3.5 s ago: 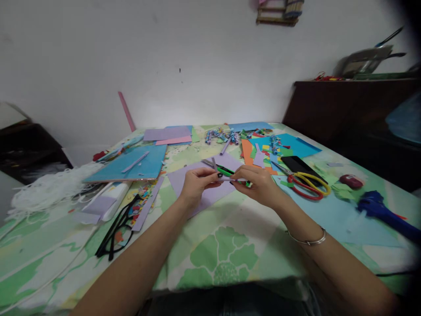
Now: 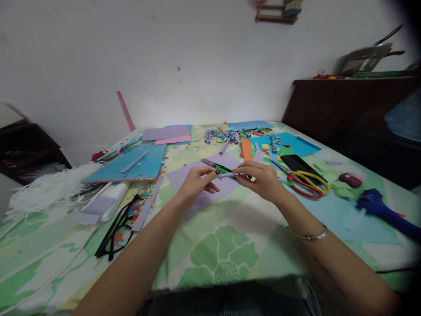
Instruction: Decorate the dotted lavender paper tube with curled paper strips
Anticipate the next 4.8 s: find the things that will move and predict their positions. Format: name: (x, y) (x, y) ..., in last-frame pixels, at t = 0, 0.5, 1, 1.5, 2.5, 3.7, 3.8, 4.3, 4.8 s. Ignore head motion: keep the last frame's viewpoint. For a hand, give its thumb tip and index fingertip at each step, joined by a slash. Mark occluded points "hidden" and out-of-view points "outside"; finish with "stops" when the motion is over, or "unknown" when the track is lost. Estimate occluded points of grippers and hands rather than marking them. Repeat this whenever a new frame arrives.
white pen: (234, 176) (229, 174) (230, 173) (233, 173) (228, 182) (221, 188) (221, 188) (220, 189) (213, 194)
curled lavender paper strip: (225, 176) (224, 175) (224, 174) (227, 174) (224, 182) (220, 188) (220, 188) (220, 189) (216, 193)
left hand: (223, 173)/(220, 176) (223, 184)/(220, 178) (223, 176)/(223, 177) (222, 175)/(220, 182) (222, 178)/(216, 183) (214, 189)/(214, 194) (214, 190)/(214, 194) (218, 192)/(214, 194) (220, 194)/(218, 197)
right hand: (238, 176)/(233, 175) (237, 175)/(233, 174) (237, 174)/(234, 174) (236, 175)/(235, 175) (233, 184)/(231, 184) (230, 187)/(230, 192) (229, 185)/(230, 193) (228, 186)/(227, 191) (229, 185)/(227, 189)

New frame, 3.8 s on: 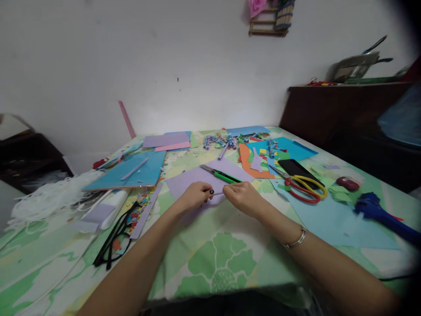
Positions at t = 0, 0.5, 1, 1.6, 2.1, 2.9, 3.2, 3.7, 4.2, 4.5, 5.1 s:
white pen: (218, 194) (217, 194) (210, 200) (203, 211) (213, 200) (227, 185) (230, 187) (223, 186) (232, 179) (252, 165) (240, 203)
curled lavender paper strip: (218, 194) (217, 194) (213, 199) (212, 203) (216, 197) (221, 188) (222, 189) (224, 186) (219, 188) (208, 182) (208, 183)
left hand: (212, 196)/(212, 200) (215, 198)/(211, 200) (217, 200)/(215, 203) (226, 191)/(222, 201) (229, 182)/(231, 193) (215, 189)/(212, 191) (218, 192)/(217, 191) (225, 192)/(225, 189) (224, 191)/(223, 187) (215, 186)/(215, 182) (207, 176)/(216, 180)
right hand: (226, 191)/(228, 198) (225, 192)/(225, 197) (226, 191)/(224, 195) (223, 193)/(224, 200) (237, 184)/(227, 188) (221, 192)/(221, 191) (220, 191)/(223, 187) (229, 179)/(227, 181) (243, 169)/(245, 173) (265, 156)/(265, 163) (235, 165)/(236, 163)

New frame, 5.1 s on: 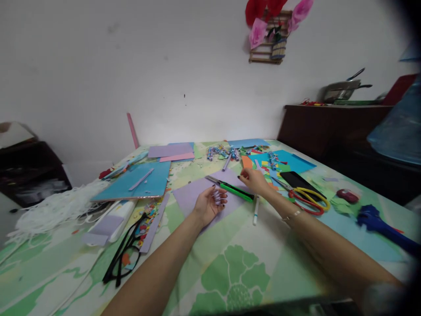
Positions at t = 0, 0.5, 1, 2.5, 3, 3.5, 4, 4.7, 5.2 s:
curled lavender paper strip: (218, 195) (222, 199) (217, 211) (220, 219) (227, 214) (221, 183) (223, 188) (222, 187) (220, 191)
dotted lavender paper tube: (227, 162) (228, 156) (225, 159) (198, 203) (208, 203) (215, 199) (219, 201) (219, 200) (223, 201)
left hand: (215, 188)/(224, 191) (222, 196)/(226, 192) (214, 176)/(217, 177) (207, 179)/(206, 176) (211, 176)/(215, 177) (218, 178)/(219, 173) (224, 184)/(223, 174) (222, 184)/(220, 175) (226, 190)/(224, 180)
right hand: (240, 177)/(240, 175) (220, 165)/(221, 163) (226, 188)/(220, 185) (223, 218)/(218, 218) (226, 209)/(220, 207) (226, 175)/(223, 169) (228, 177)/(225, 176) (228, 183)/(224, 174) (227, 183)/(228, 177)

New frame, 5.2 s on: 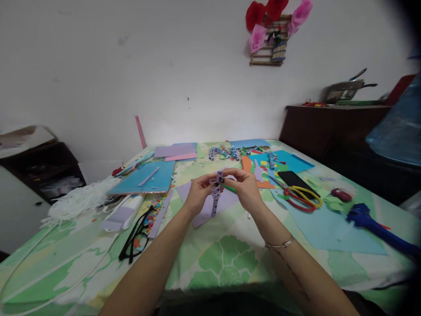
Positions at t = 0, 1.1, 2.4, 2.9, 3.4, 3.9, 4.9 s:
curled lavender paper strip: (216, 187) (213, 186) (219, 189) (223, 192) (221, 186) (230, 178) (231, 180)
dotted lavender paper tube: (216, 194) (217, 196) (219, 194) (219, 195) (220, 193) (226, 187) (226, 189)
left hand: (221, 186)/(220, 177) (215, 181)/(215, 176) (218, 194)/(224, 187) (225, 197)/(226, 193) (228, 200)/(227, 191) (223, 190)/(224, 186) (226, 191)/(224, 184)
right hand: (221, 180)/(222, 174) (222, 179)/(219, 175) (225, 176)/(222, 172) (225, 176)/(223, 172) (226, 174)/(224, 171) (241, 165)/(241, 166) (238, 167)/(238, 167)

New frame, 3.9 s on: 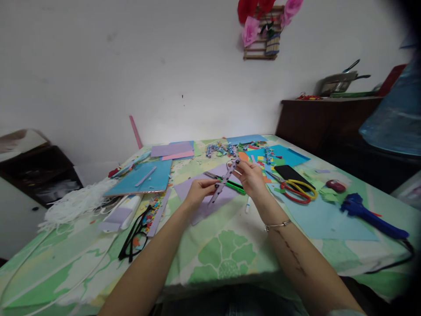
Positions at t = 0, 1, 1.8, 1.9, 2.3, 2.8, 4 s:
curled lavender paper strip: (226, 174) (227, 176) (233, 178) stops
dotted lavender paper tube: (222, 183) (223, 185) (232, 182) stops
left hand: (220, 187)/(221, 182) (222, 187)/(221, 180) (231, 205)/(232, 199) (231, 206)/(233, 199) (230, 206)/(230, 199) (228, 204)/(229, 200) (231, 204)/(231, 201)
right hand: (236, 161)/(236, 162) (234, 163)/(234, 163) (241, 160)/(241, 161) (241, 160)/(242, 161) (242, 160)/(243, 159) (242, 161)/(245, 157) (238, 160)/(240, 158)

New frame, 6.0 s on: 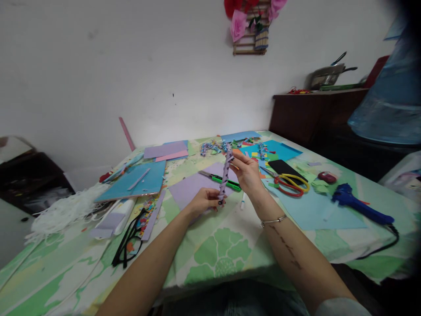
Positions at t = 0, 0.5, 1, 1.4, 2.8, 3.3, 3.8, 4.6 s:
curled lavender paper strip: (226, 174) (225, 176) (214, 185) (208, 183) (210, 191) (210, 190) (208, 194) (207, 196)
dotted lavender paper tube: (225, 176) (224, 179) (214, 186) (210, 188) (210, 190) (211, 191) (209, 196) (209, 196)
blue hot glue gun: (353, 200) (353, 200) (353, 200) (353, 200) hidden hidden hidden (240, 191)
left hand: (225, 203)/(227, 197) (225, 206)/(227, 198) (208, 176)/(205, 165) (205, 175)/(206, 169) (201, 174)/(206, 170) (202, 173)/(205, 170) (202, 174)/(202, 169) (200, 175)/(201, 170)
right hand: (231, 159)/(233, 153) (228, 160)/(228, 153) (213, 173)/(211, 167) (210, 177)/(204, 169) unknown

